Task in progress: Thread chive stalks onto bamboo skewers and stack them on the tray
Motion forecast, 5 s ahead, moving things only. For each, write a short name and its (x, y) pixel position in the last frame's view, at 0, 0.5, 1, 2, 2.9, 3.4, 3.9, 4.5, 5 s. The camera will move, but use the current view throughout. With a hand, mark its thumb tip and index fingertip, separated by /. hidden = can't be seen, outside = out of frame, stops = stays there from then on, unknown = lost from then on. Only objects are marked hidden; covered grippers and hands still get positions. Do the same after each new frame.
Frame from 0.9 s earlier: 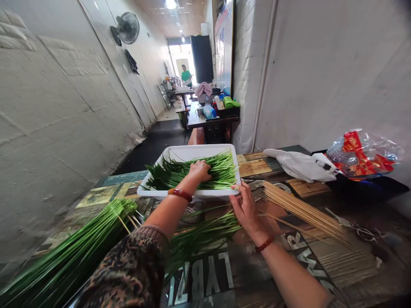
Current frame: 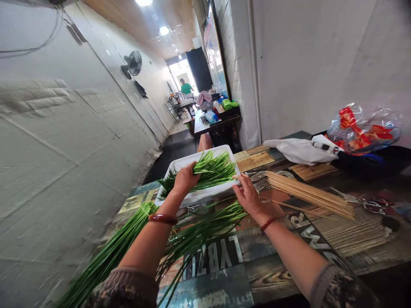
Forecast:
handful of green chives: (198, 171) (203, 218) (198, 220) stops
single green chive stalk: hidden hidden hidden hidden hidden hidden (206, 256) (222, 241) (217, 243)
left hand: (197, 174)/(199, 169) (210, 222)/(213, 207) (212, 242)/(207, 214) (211, 233)/(209, 215) (208, 263)/(208, 247) (203, 267)/(201, 250) (217, 254)/(219, 259) (230, 238)/(231, 237) (224, 242)/(225, 242)
right hand: (235, 186)/(233, 178) (245, 181)/(245, 171) (242, 188)/(240, 178) (239, 211)/(234, 206) (239, 235)/(239, 235) (243, 235)/(242, 233) (242, 247)/(237, 241) (257, 217)/(252, 211) (281, 202)/(283, 204)

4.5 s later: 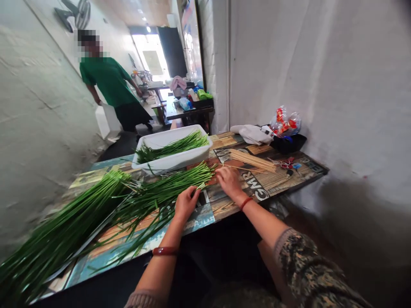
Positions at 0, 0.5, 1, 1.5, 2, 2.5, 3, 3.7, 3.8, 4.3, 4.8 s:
thin bamboo skewer: hidden (233, 168) (233, 169) (233, 169) (235, 169) (224, 202) (185, 157) (212, 164) (216, 165) (228, 168) (228, 170)
single green chive stalk: (193, 193) (189, 192) (187, 193) (191, 197) (187, 196) (183, 197) (187, 191) stops
left hand: (199, 190)/(199, 191) (194, 190)/(195, 192) (191, 190)/(194, 189) (199, 196)/(196, 194) (192, 191)/(193, 193) (187, 190)/(188, 190) (189, 191)/(191, 191) stops
right hand: (220, 175)/(216, 172) (237, 168)/(238, 170) (237, 169)/(238, 171) (235, 169)/(238, 169) (234, 166)/(235, 167) (211, 187)/(211, 189) (191, 153)/(189, 154) (182, 155)/(177, 156) (202, 162)/(197, 162) (232, 169)/(233, 170) (229, 169)/(229, 163)

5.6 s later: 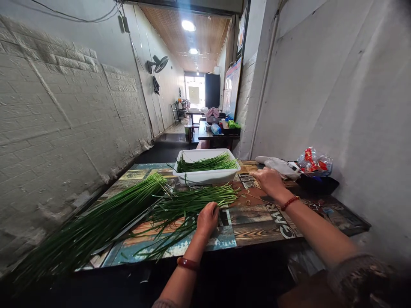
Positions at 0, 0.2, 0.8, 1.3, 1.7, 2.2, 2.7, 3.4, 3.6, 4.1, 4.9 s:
thin bamboo skewer: hidden hidden (249, 224) (244, 213) (237, 202) (238, 203) (238, 204) stops
single green chive stalk: (214, 210) (215, 210) (217, 195) (217, 187) stops
left hand: (217, 208)/(219, 211) (218, 208)/(220, 211) (224, 195)/(223, 196) (222, 188)/(221, 190) stops
right hand: (256, 178)/(251, 177) (249, 187)/(240, 175) (238, 196)/(235, 191) (228, 184)/(224, 185) (226, 192)/(220, 189) (226, 192)/(221, 191) (226, 193)/(220, 190) stops

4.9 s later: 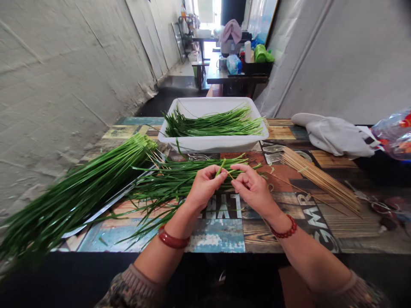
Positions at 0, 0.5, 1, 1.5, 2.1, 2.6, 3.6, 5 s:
thin bamboo skewer: (253, 204) (254, 207) (257, 211) (257, 210) (256, 209) (256, 209) (258, 219) (272, 245)
single green chive stalk: (219, 171) (223, 171) (229, 175) (229, 176) (228, 176) (229, 176) (230, 175) (235, 201)
single green chive stalk: hidden hidden (227, 172) (228, 171) (228, 171) (229, 170) (231, 172) (236, 197)
left hand: (230, 173)/(227, 176) (233, 175)/(228, 180) (229, 170)/(228, 174) (230, 173)/(229, 172) (228, 173)/(229, 174) (228, 174)/(227, 175) (232, 176)/(232, 180) (232, 178)/(237, 177)
right hand: (233, 181)/(230, 169) (233, 180)/(232, 172) (233, 179)/(232, 174) (234, 179)/(230, 174) (234, 180)/(229, 175) (235, 179)/(232, 163) (233, 180)/(233, 165) (247, 198)/(247, 195)

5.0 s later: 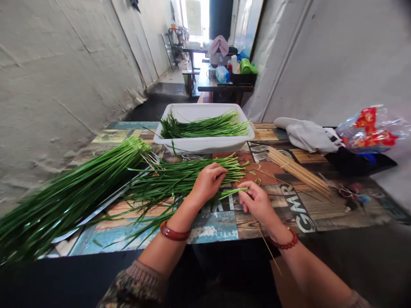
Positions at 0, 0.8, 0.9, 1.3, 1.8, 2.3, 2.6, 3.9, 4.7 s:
thin bamboo skewer: (261, 229) (264, 230) (261, 228) (258, 229) (264, 229) (275, 215) (283, 216) (274, 202) (266, 196)
single green chive stalk: (228, 194) (230, 191) (230, 192) (229, 193) (231, 194) (236, 187) (243, 187) (238, 182) (236, 179)
single green chive stalk: (228, 191) (230, 188) (230, 189) (229, 190) (230, 192) (235, 185) (242, 184) (237, 180) (235, 178)
left hand: (224, 174)/(228, 174) (227, 177)/(226, 177) (227, 177)/(226, 177) (227, 178)/(227, 181) (228, 178)/(228, 179) (224, 174)/(227, 174) (227, 176)/(230, 175) (236, 167)/(238, 173) (233, 168)/(236, 170)
right hand: (238, 191)/(238, 189) (241, 183)/(240, 185) (241, 183)/(240, 185) (238, 186)/(239, 188) (240, 184)/(239, 187) (244, 179)/(241, 182) (252, 177)/(248, 181) (246, 176)/(243, 177) (241, 171)/(238, 173)

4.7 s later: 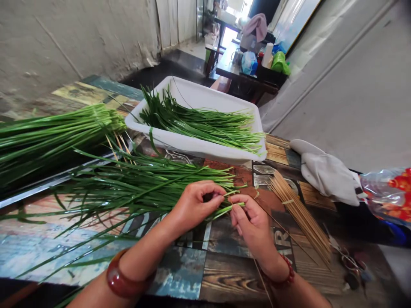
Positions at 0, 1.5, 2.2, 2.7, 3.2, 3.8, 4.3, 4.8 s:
right hand: (232, 205)/(227, 203) (232, 206)/(225, 200) (232, 206)/(227, 202) (232, 206)/(228, 192) (232, 206)/(225, 200) (232, 207)/(225, 200) (231, 206)/(227, 200) (233, 206)/(233, 194)

